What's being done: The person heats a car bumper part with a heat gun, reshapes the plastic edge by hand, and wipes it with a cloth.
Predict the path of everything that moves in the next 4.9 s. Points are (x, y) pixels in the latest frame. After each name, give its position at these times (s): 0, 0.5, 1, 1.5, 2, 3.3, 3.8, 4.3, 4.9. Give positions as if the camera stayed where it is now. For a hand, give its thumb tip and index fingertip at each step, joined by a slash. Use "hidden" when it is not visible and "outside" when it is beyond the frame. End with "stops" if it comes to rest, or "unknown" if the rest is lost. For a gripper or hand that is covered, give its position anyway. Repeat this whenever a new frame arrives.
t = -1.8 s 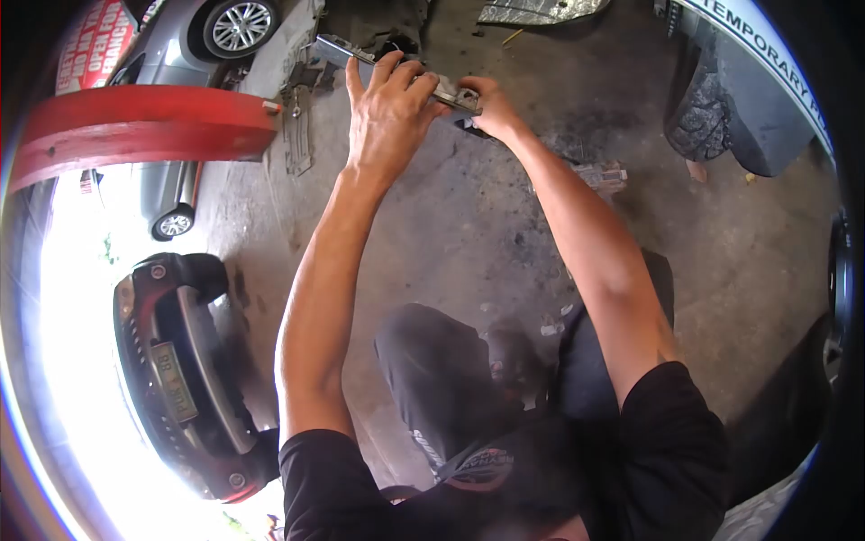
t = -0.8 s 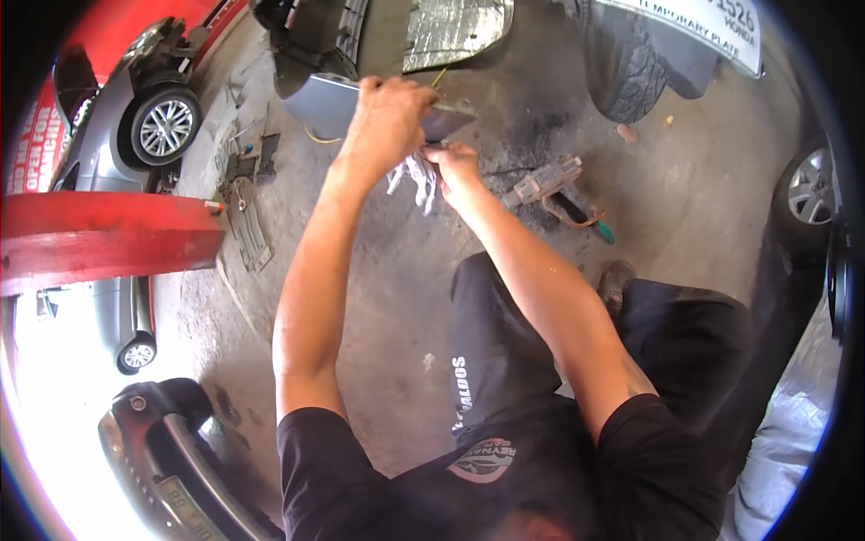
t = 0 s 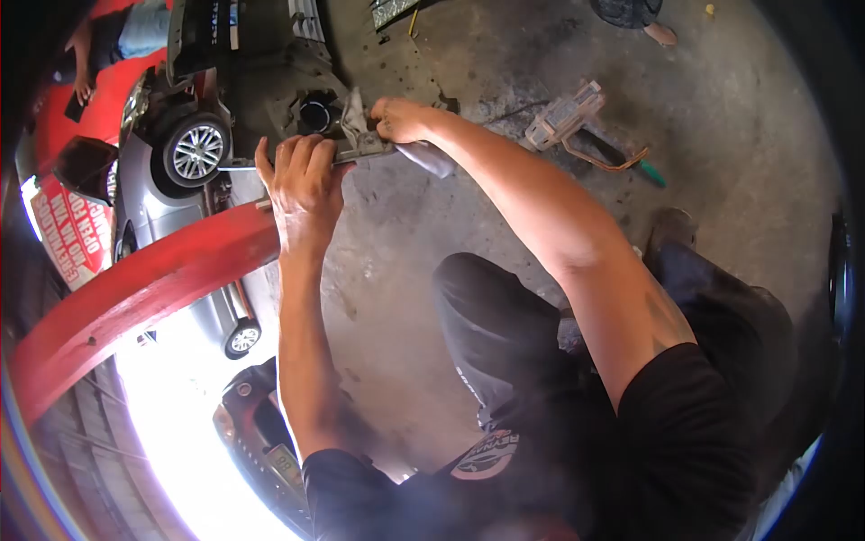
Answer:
dark gray plastic car bumper: (277, 84) (280, 72) (287, 65) (302, 55) (300, 49) (299, 53) (276, 72) (269, 76) (311, 51)
worn heat gun with green cord sleeve: (570, 119) (570, 119) (570, 119) (570, 119) (570, 119) (570, 119) (567, 115) (507, 152) (552, 125)
dirty gray-white cloth: (406, 146) (374, 120) (395, 133) (450, 127) (426, 123) (510, 197) (533, 200) stops
left hand: (347, 166)/(331, 147) (340, 164)/(324, 144) (328, 163)/(313, 146) (335, 172)/(324, 154) (338, 167)/(326, 149) (343, 153)/(330, 127) (347, 152)/(332, 127) (345, 156)/(331, 130) (328, 161)/(316, 137)
right hand: (377, 132)/(369, 129) (385, 134)/(375, 133) (383, 160)/(374, 146) (430, 148)/(420, 135) (412, 157)/(401, 145) (510, 184)/(506, 179) (599, 147)/(607, 131) (602, 193)/(583, 144) (622, 182)/(587, 155)

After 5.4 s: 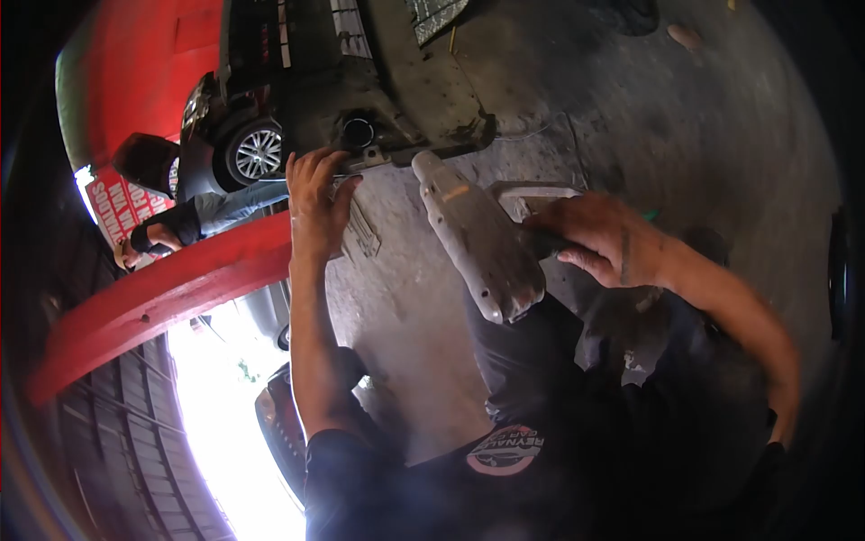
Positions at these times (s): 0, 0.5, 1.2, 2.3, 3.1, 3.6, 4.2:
worn heat gun with green cord sleeve: (484, 241) (483, 246) (478, 245) (507, 107) (407, 53) (408, 63) (390, 71)
left hand: (356, 180)/(344, 154) (341, 178)/(336, 153) (339, 171)/(339, 158) (339, 175)/(338, 166) (367, 187)/(346, 165) (392, 190)/(356, 160) (366, 194)/(353, 177)
right hand: (566, 259)/(533, 224) (574, 257)/(534, 239) (558, 254)/(527, 242) (565, 141)/(547, 138) (431, 20)/(457, 2) (415, 22)/(436, 3) (395, 29)/(415, 8)

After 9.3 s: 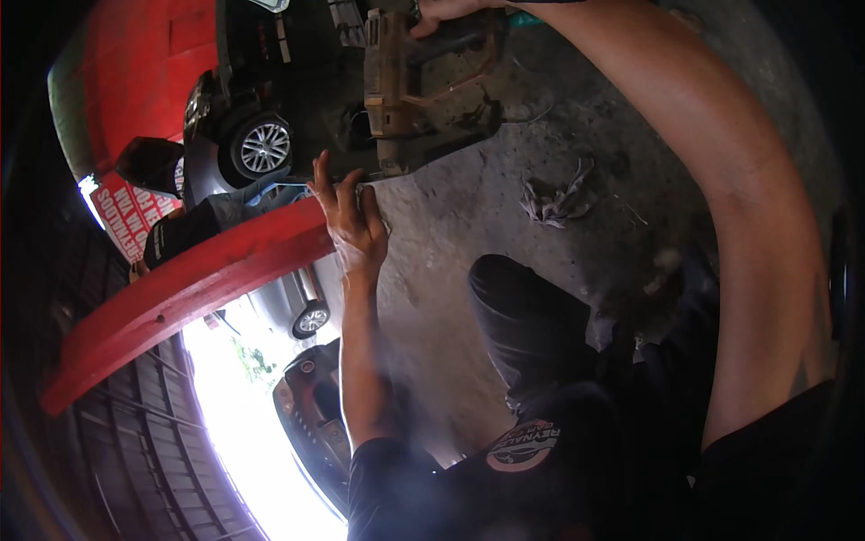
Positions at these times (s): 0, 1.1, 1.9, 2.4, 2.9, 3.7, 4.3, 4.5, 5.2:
dark gray plastic car bumper: (319, 87) (318, 91) (318, 91) (317, 90) (315, 98) (336, 93) (343, 78) (342, 67) (337, 86)
worn heat gun with green cord sleeve: (397, 70) (399, 69) (411, 61) (503, 71) (596, 121) stops
dirty gray-white cloth: (557, 200) (557, 200) (557, 200) (557, 200) (557, 200) (542, 201) (444, 106) (353, 108) (375, 157)
left hand: (365, 188)/(360, 172) (387, 192)/(363, 168) (405, 186)/(368, 158) (409, 162)/(368, 152) (405, 159)/(368, 156) (407, 161)/(369, 161) stops
right hand: (404, 32)/(410, 4) (411, 33)/(415, 3) (431, 30)/(434, 0) (534, 70)/(527, 62) (642, 141)/(611, 123) (549, 223)/(542, 214) (458, 115)/(438, 104) (386, 132)/(366, 117) (383, 155)/(380, 156)

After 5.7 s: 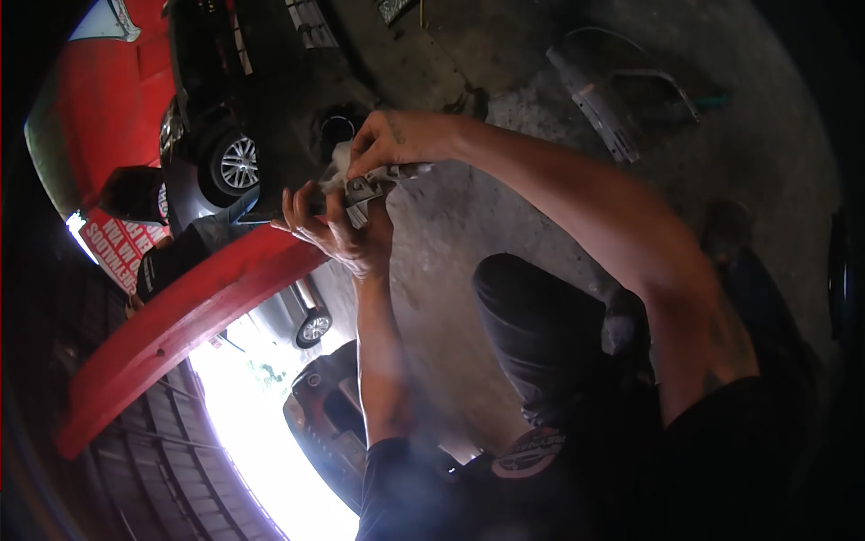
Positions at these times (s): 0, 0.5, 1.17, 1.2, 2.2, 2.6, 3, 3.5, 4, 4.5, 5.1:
dirty gray-white cloth: (359, 173) (359, 177) (376, 169) (380, 168) (367, 172) (361, 173) (366, 171) (328, 182) (340, 180) (340, 182) (369, 171)
right hand: (350, 177)/(359, 176) (357, 169)/(357, 168) (370, 177)/(384, 163) (369, 175)/(383, 162) (360, 177)/(359, 168) (350, 182)/(354, 171) (354, 180)/(359, 167) (335, 190)/(334, 178) (339, 184)/(336, 175) (343, 184)/(337, 175) (361, 173)/(358, 163)

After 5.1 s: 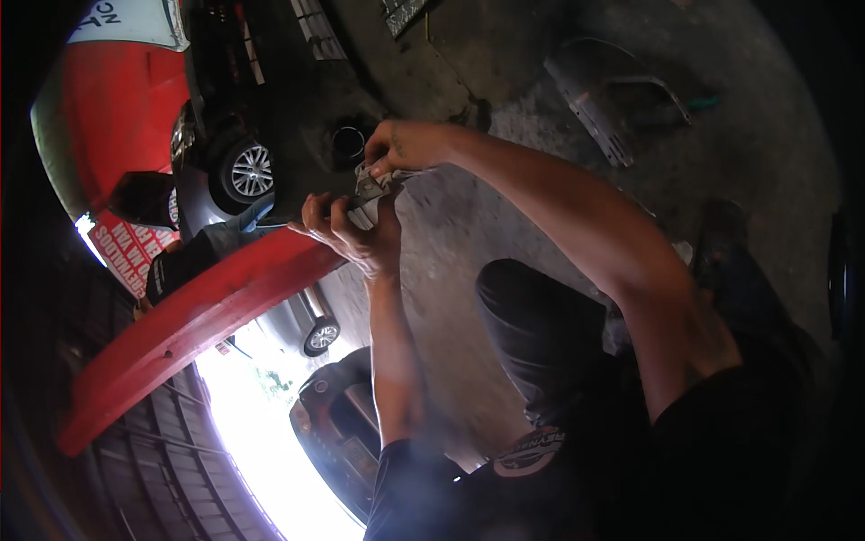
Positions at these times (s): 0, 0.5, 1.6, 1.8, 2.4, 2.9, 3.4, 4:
dirty gray-white cloth: (377, 177) (387, 132) (375, 207) (386, 209) (384, 151) (374, 176) (414, 153) (410, 148)
left hand: (394, 187)/(343, 197) (391, 183)/(337, 191) (359, 205)/(347, 185) (375, 201)/(351, 185) (396, 195)/(347, 195) stops
right hand: (370, 179)/(367, 170) (389, 133)/(392, 129) (383, 202)/(388, 201) (404, 187)/(407, 185) (390, 155)/(388, 148) (381, 171)/(360, 165) (421, 166)/(402, 150) (418, 184)/(406, 166)

